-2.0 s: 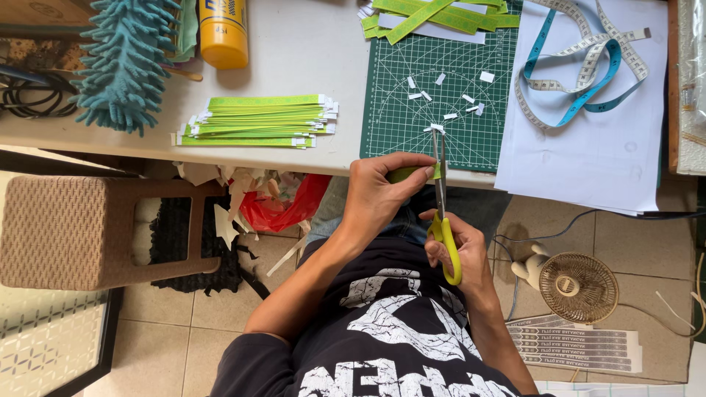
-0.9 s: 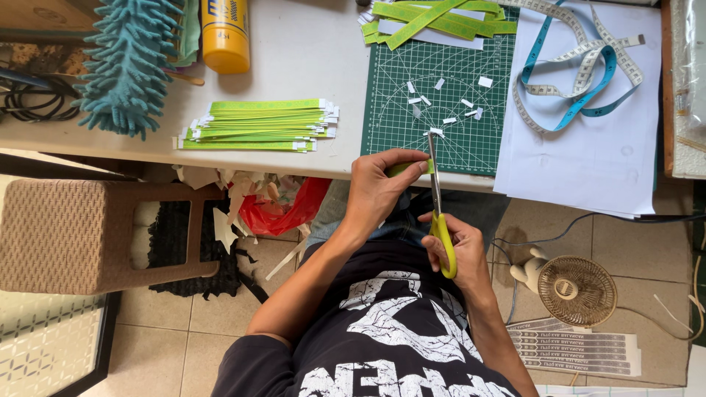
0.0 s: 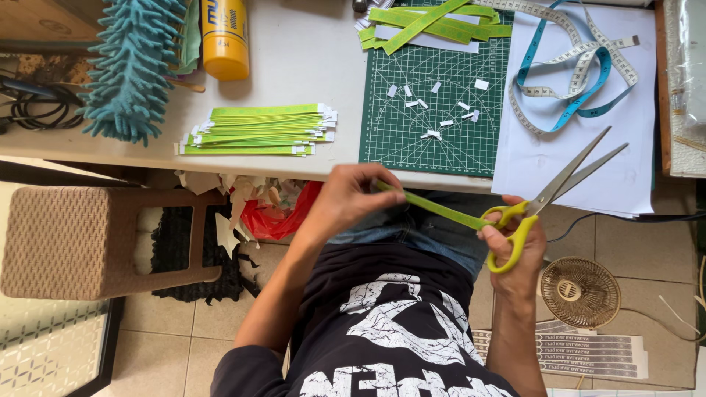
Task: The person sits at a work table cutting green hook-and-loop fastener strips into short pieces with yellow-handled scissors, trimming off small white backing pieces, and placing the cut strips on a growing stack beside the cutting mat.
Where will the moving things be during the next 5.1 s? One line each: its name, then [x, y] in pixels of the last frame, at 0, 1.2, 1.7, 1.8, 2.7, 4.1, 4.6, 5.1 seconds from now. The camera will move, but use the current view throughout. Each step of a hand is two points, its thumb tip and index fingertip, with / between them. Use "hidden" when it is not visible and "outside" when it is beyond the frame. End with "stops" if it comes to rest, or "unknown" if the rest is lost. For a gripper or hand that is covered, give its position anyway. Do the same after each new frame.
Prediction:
yellow-handled scissors: [534, 207] [436, 222] [437, 221] [437, 221] [438, 223] [437, 217] [456, 210] [462, 213]
green fastener strip: [436, 208] [421, 178] [423, 178] [423, 178] [423, 179] [425, 180] [426, 64] hidden
left hand: [399, 198]/[400, 191] [424, 181]/[411, 191] [425, 182]/[413, 190] [424, 182]/[414, 190] [425, 179]/[415, 196] [423, 174]/[414, 194] [416, 64]/[407, 66] [397, 7]/[392, 6]
right hand: [487, 230]/[504, 200] [424, 259]/[418, 223] [420, 251]/[419, 223] [422, 250]/[419, 223] [424, 257]/[422, 230] [422, 247]/[422, 227] [438, 237]/[437, 216] [445, 238]/[443, 220]

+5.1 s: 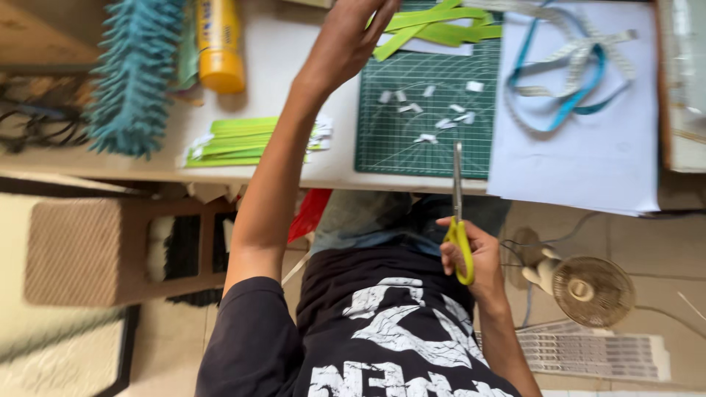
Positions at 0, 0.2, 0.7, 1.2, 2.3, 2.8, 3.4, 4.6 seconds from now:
yellow-handled scissors: [458, 216] [445, 215] [434, 218] [429, 216] [432, 218] stops
green fastener strip: hidden hidden hidden [290, 119] [310, 121] [387, 162] [395, 187] [396, 188]
left hand: [381, 17]/[376, 16] [319, 76]/[319, 67] [299, 122]/[299, 108] [294, 110]/[294, 107] [330, 118]/[322, 116] [401, 167]/[406, 147] [414, 184]/[416, 170] [413, 187]/[415, 173]
right hand: [441, 241]/[440, 223] [430, 242]/[428, 222] [418, 248]/[418, 226] [415, 247]/[413, 226] [418, 248]/[416, 227] [423, 260]/[411, 226] [420, 261]/[409, 224] [416, 256]/[412, 226]

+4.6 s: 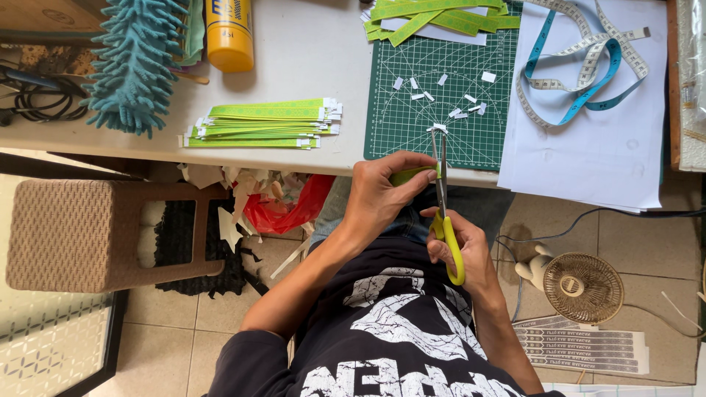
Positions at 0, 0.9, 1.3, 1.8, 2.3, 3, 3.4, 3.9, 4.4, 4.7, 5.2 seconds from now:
yellow-handled scissors: [443, 212] [443, 211] [440, 208] [477, 195] [526, 201] [447, 212] [441, 216] stops
green fastener strip: [413, 174] [413, 171] [410, 167] [435, 190] [438, 216] [412, 153] [410, 172] stops
left hand: [431, 174]/[433, 160] [431, 171]/[434, 158] [427, 165]/[430, 152] [433, 185]/[442, 169] [426, 219]/[426, 208] [408, 149]/[419, 161] [428, 167]/[426, 169] [430, 171]/[426, 174] stops
right hand: [429, 245]/[422, 216] [427, 243]/[424, 219] [424, 233]/[422, 217] [453, 223]/[450, 197] [479, 224]/[494, 192] [430, 251]/[427, 215] [431, 255]/[420, 219] [428, 250]/[420, 216] stops

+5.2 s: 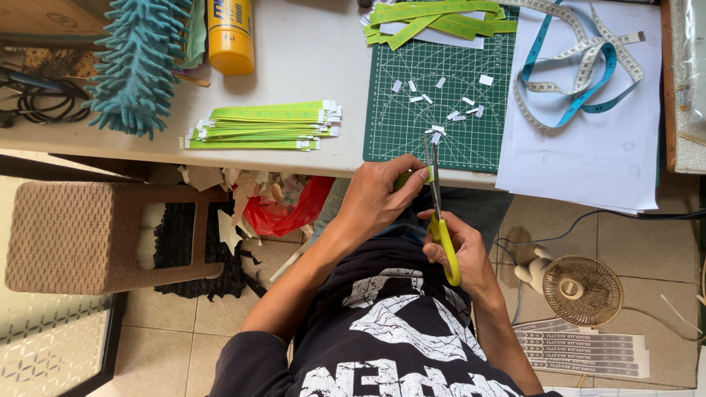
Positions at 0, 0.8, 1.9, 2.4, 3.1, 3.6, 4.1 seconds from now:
yellow-handled scissors: [438, 213] [440, 215] [439, 210] [483, 198] [520, 200] [495, 205] [450, 208]
green fastener strip: [408, 176] [409, 175] [412, 169] [431, 200] [450, 95] [433, 12] [433, 12]
left hand: [426, 173]/[423, 174] [428, 172]/[428, 173] [425, 162]/[423, 169] [434, 192]/[425, 195] [452, 96]/[444, 92] [397, 12]/[400, 4] [309, 121]/[308, 106]
right hand: [422, 248]/[420, 216] [423, 249]/[422, 222] [423, 234]/[424, 220] [452, 230]/[456, 198] [479, 223]/[487, 198] [466, 238]/[468, 207] [430, 243]/[429, 211]

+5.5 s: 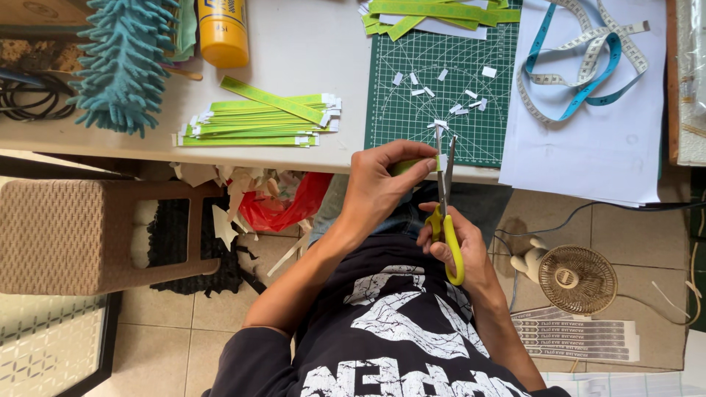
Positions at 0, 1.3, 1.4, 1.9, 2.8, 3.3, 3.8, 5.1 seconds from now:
yellow-handled scissors: [443, 207] [443, 206] [443, 206] [443, 207] [443, 206] [465, 198] [496, 196] [445, 211]
green fastener strip: [411, 167] [413, 171] [413, 171] [412, 170] [412, 169] [423, 174] [447, 222] [413, 170]
left hand: [431, 163]/[434, 152] [433, 167]/[434, 158] [433, 166]/[435, 157] [431, 166]/[433, 157] [432, 166]/[434, 157] [434, 168]/[436, 161] [445, 219]/[449, 204] [432, 167]/[433, 164]
right hand: [433, 247]/[421, 208] [427, 241]/[423, 208] [427, 241]/[423, 209] [425, 240]/[423, 213] [426, 236]/[424, 213] [443, 228]/[438, 203] [459, 226]/[470, 195] [434, 254]/[425, 211]

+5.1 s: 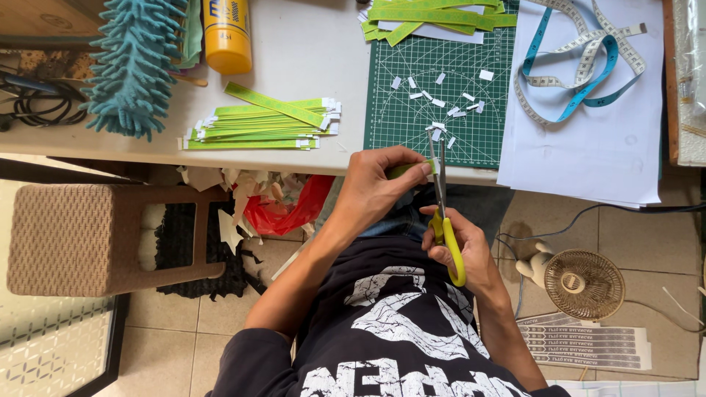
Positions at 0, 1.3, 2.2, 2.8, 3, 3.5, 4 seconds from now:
yellow-handled scissors: [442, 211] [444, 212] [444, 212] [446, 209] [446, 209] [502, 198] [525, 197]
green fastener strip: [409, 170] [413, 174] [412, 175] [413, 176] [413, 175] [454, 217] [463, 128]
left hand: [427, 167]/[428, 164] [430, 172]/[431, 173] [429, 169]/[431, 171] [434, 169]/[435, 171] [434, 168]/[436, 170] [451, 222]/[460, 209] [446, 126]/[448, 121]
right hand: [431, 252]/[423, 211] [427, 246]/[426, 216] [426, 247]/[426, 218] [427, 245]/[428, 216] [428, 243]/[429, 218] [459, 223]/[473, 193] [479, 220]/[493, 194]

